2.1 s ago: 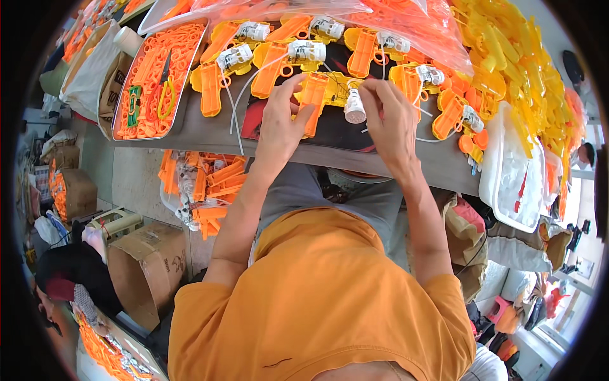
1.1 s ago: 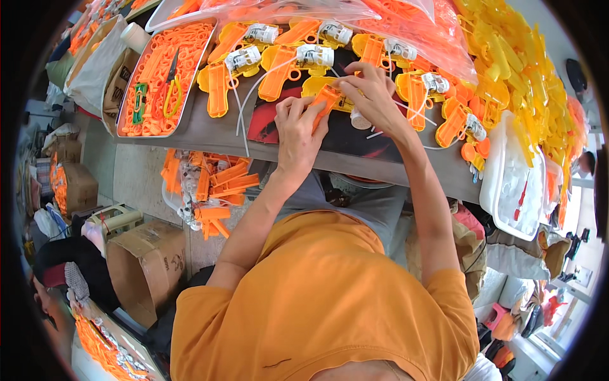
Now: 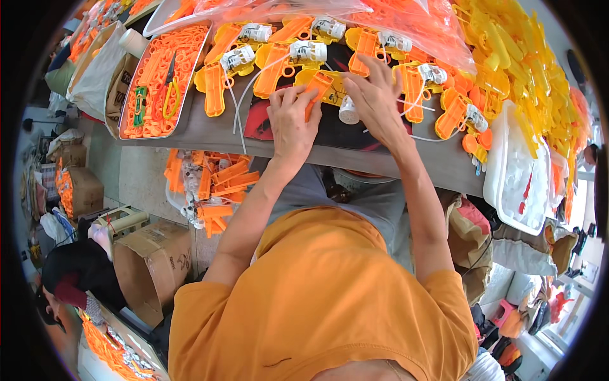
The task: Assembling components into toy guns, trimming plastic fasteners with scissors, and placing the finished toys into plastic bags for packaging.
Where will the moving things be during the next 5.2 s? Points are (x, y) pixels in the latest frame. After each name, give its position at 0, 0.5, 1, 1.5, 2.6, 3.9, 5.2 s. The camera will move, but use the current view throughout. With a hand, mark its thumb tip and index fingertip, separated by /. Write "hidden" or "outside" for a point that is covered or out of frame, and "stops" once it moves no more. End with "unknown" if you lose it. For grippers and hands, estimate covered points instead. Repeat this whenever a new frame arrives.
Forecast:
yellow and orange toy gun body: (324, 88) (337, 91) (346, 100) (342, 102) (333, 92) (343, 90) (325, 96)
white motor unit with tube: (349, 111) (370, 98) (363, 89) (344, 81) (338, 69) (360, 76) (342, 96)
left hand: (316, 106)/(313, 92) (334, 97)/(332, 88) (346, 99)/(351, 75) (335, 92)/(339, 68) (328, 81)/(336, 57) (343, 82)/(358, 63) (330, 102)/(339, 83)
right hand: (344, 90)/(345, 77) (363, 104)/(364, 83) (376, 67)/(374, 87) (364, 120)/(367, 108) (345, 111)/(367, 66) (346, 100)/(374, 60) (452, 73)/(452, 66)

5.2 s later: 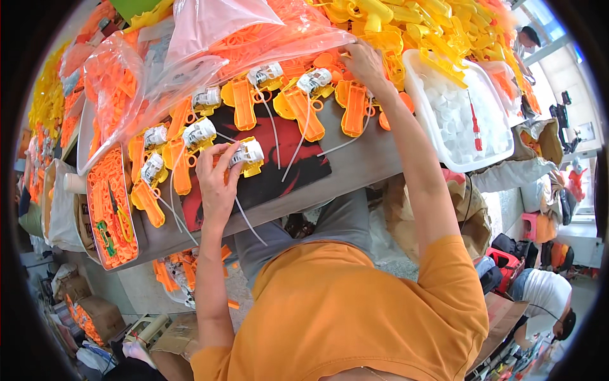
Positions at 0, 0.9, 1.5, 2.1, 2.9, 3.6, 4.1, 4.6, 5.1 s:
yellow and orange toy gun body: (233, 162) (237, 164) (223, 164) (227, 167) (226, 170) (215, 168) (217, 167) (226, 167) (244, 136)
white motor unit with tube: (247, 153) (245, 154) (233, 157) (235, 155) (237, 156) (225, 160) (224, 158) (238, 159) (261, 127)
small orange ring trigger: hidden hidden (271, 160) (260, 178) (237, 174) (236, 180) hidden hidden hidden
left hand: (241, 164)/(238, 144) (244, 162)/(240, 143) (237, 173)/(223, 168) (228, 166)/(217, 160) (233, 162)/(219, 157) (228, 171)/(228, 160) (235, 173)/(234, 157) (240, 180)/(234, 159) (251, 157)/(246, 130)
right hand: (345, 61)/(343, 54) (315, 95)/(313, 87) (287, 166)/(276, 158) (266, 187)/(262, 177) (251, 193)/(238, 179) (253, 160)/(236, 144) (249, 155)/(238, 141) (297, 146)/(296, 120) (304, 132)/(305, 100)

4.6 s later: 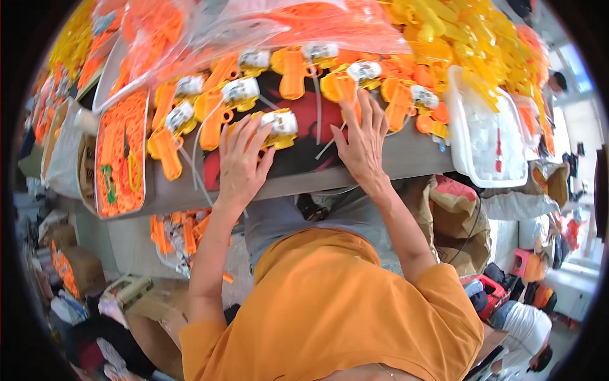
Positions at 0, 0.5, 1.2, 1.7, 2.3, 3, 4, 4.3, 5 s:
yellow and orange toy gun body: (262, 131) (285, 105) (255, 125) (253, 125) (252, 130) (399, 123) (392, 134) stops
white motor unit with tube: (280, 124) (303, 100) (282, 121) (280, 121) (282, 119) (420, 127) (425, 122) stops
yellow toy gun shell: hidden hidden hidden hidden hidden hidden (284, 128) (274, 134) (257, 154)
left hand: (271, 149)/(270, 125) (286, 128)/(288, 100) (271, 161)/(278, 140) (262, 163)/(271, 143) (249, 162)/(256, 131) (395, 149)/(404, 127) (182, 237)/(180, 231) (203, 189)/(192, 187) (183, 239)/(156, 241)
right hand: (333, 128)/(340, 102) (343, 116)/(352, 86) (464, 75)/(467, 67) (511, 80)/(510, 83) (488, 74)/(491, 82) (523, 69)/(523, 65) (311, 105)/(304, 95) (305, 118)/(299, 110) (211, 217)/(198, 204)

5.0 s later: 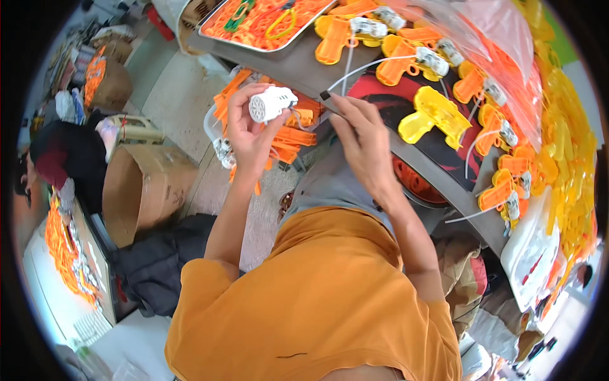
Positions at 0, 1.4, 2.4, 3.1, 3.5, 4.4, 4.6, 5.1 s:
yellow toy gun shell: (436, 114) (445, 119) (454, 106) (452, 115) (467, 118) (478, 116) stops
white motor unit with tube: (272, 103) (535, 214) (443, 164) (440, 164) (433, 150) (433, 150) (441, 147) (447, 145)
orange battery holder: (303, 116) (526, 167) (493, 163) (493, 163) (484, 165) (491, 168) (496, 168) (493, 126)
left hand: (286, 113)/(259, 89) (429, 99)/(433, 82) (432, 101)/(438, 87) (434, 114)/(440, 97) (444, 123)/(436, 120) (472, 140)/(471, 133) (466, 139)/(468, 136) (447, 117)/(452, 116)
right hand: (340, 120)/(340, 98) (560, 181)/(547, 170) (443, 128)/(447, 130) (438, 130)/(442, 133) (492, 165)/(496, 147) (501, 182)/(504, 171) (507, 178)/(506, 170) (494, 150)/(495, 133)

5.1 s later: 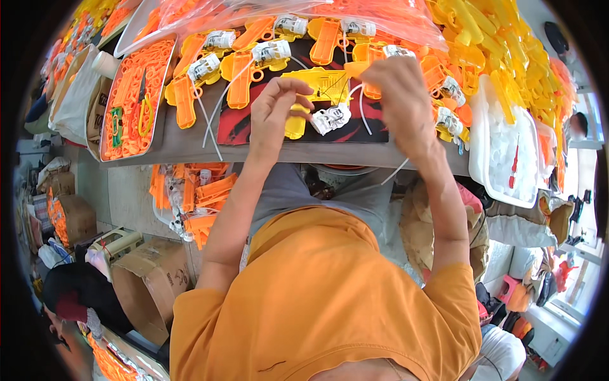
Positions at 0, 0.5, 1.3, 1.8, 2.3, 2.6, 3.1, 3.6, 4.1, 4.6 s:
yellow toy gun shell: (319, 86) (321, 86) (321, 89) (313, 88) (316, 88) (322, 89) (318, 97) (327, 104) stops
white motor unit with tube: (331, 119) (332, 117) (344, 107) (342, 112) (347, 112) (344, 109) (353, 103) (347, 91) (328, 79) (323, 83)
orange battery holder: (360, 70) (306, 93) (306, 97) (306, 97) (305, 100) (306, 92) (298, 98) (303, 95) stops
left hand: (304, 100)/(310, 94) (310, 104)/(300, 89) (309, 110)/(303, 89) (308, 111)/(307, 95) (306, 111)/(306, 95) (308, 106)/(308, 92) (302, 112)/(301, 103) (321, 104)/(319, 80) (321, 96)/(324, 64) (317, 97)/(317, 72)
right hand: (378, 92)/(364, 76) (338, 127)/(354, 111) (344, 88)/(347, 75) (329, 85)/(325, 83) (341, 85)/(337, 79) (352, 94)/(348, 83) (348, 112)/(348, 92) (363, 70)/(361, 92) (362, 98)/(363, 92) (354, 108)/(358, 100)

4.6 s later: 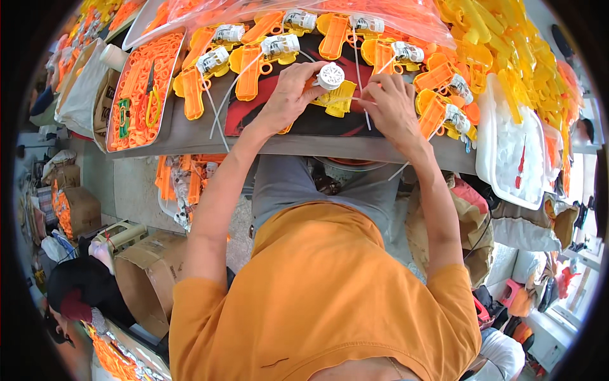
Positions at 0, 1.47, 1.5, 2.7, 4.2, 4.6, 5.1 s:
yellow toy gun shell: (335, 98) (339, 93) (338, 94) (317, 88) (325, 101) (302, 90) (302, 90)
white motor unit with tube: (330, 77) (334, 72) (333, 74) (329, 69) (324, 86) stops
orange battery holder: (309, 85) hidden hidden (279, 114) (302, 94) (288, 91) (288, 88)
left hand: (324, 90)/(325, 66) (328, 86)/(328, 61) (328, 86)/(328, 62) (315, 78)/(322, 61) (314, 93)/(313, 87) (298, 120)/(306, 96) (302, 125)/(309, 96)
right hand: (362, 102)/(366, 95) (335, 110)/(348, 74) (336, 112)/(346, 71) (319, 98)/(348, 46) (335, 117)/(332, 87) (363, 113)/(371, 87) (425, 67)/(425, 61)

